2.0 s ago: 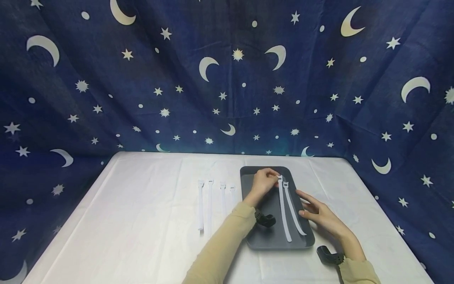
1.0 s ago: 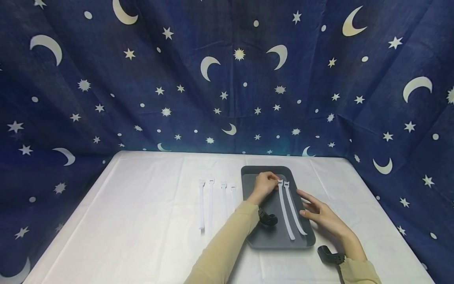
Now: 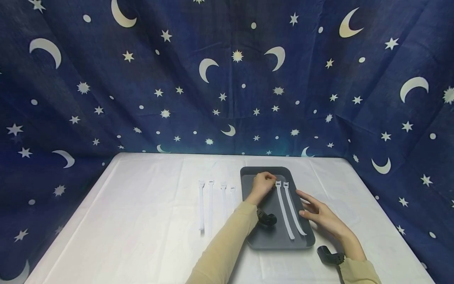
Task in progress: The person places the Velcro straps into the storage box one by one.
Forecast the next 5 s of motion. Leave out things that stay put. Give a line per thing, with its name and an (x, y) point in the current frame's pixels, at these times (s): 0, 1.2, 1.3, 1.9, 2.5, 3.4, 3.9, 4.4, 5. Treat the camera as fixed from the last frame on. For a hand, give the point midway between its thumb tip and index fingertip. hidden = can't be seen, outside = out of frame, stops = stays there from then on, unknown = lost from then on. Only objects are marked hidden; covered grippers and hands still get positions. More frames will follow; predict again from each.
left hand: (277, 181) (275, 179) (275, 180) (267, 186) (254, 188) (228, 177) (212, 172) (203, 172) (197, 174)

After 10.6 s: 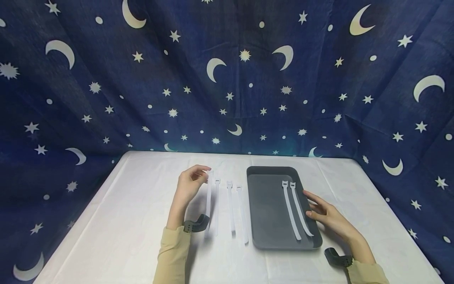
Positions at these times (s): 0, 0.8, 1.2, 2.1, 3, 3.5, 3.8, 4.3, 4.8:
white Velcro strap: (209, 200) (210, 199) (217, 200) (242, 206) (262, 216) (269, 215) (273, 211) (281, 207) (283, 205)
left hand: (209, 174) (208, 169) (214, 169) (237, 175) (257, 185) (266, 184) (270, 182) (278, 179) (280, 178)

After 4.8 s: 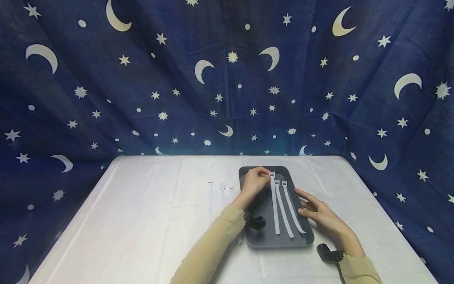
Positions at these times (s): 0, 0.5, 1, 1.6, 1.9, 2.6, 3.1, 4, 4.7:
left hand: (271, 178) (271, 183) (269, 187) (268, 186) (268, 184) (266, 178) (266, 178) (262, 183) (247, 184)

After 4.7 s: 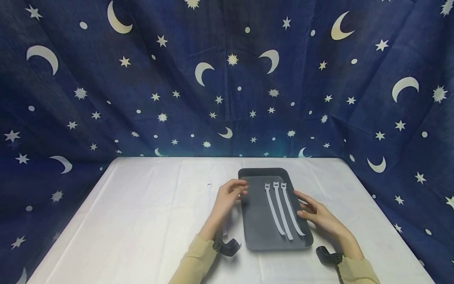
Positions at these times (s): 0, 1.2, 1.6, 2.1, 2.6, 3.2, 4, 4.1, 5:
left hand: (246, 186) (215, 177) (209, 176) (204, 177) (203, 179) (207, 181) stops

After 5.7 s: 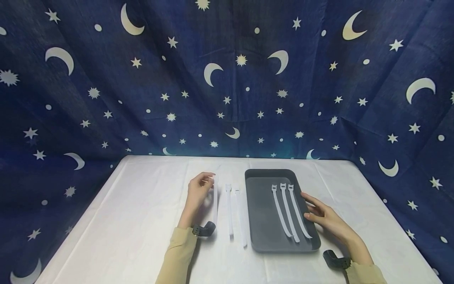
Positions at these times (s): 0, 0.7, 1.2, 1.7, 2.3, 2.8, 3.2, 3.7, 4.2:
white Velcro strap: (215, 206) (215, 204) (216, 202) (215, 201) (220, 203) (228, 207) (236, 212) (247, 218) (261, 218)
left hand: (214, 178) (214, 175) (215, 173) (216, 172) (221, 172) (228, 173) (237, 176) (249, 180) (260, 182)

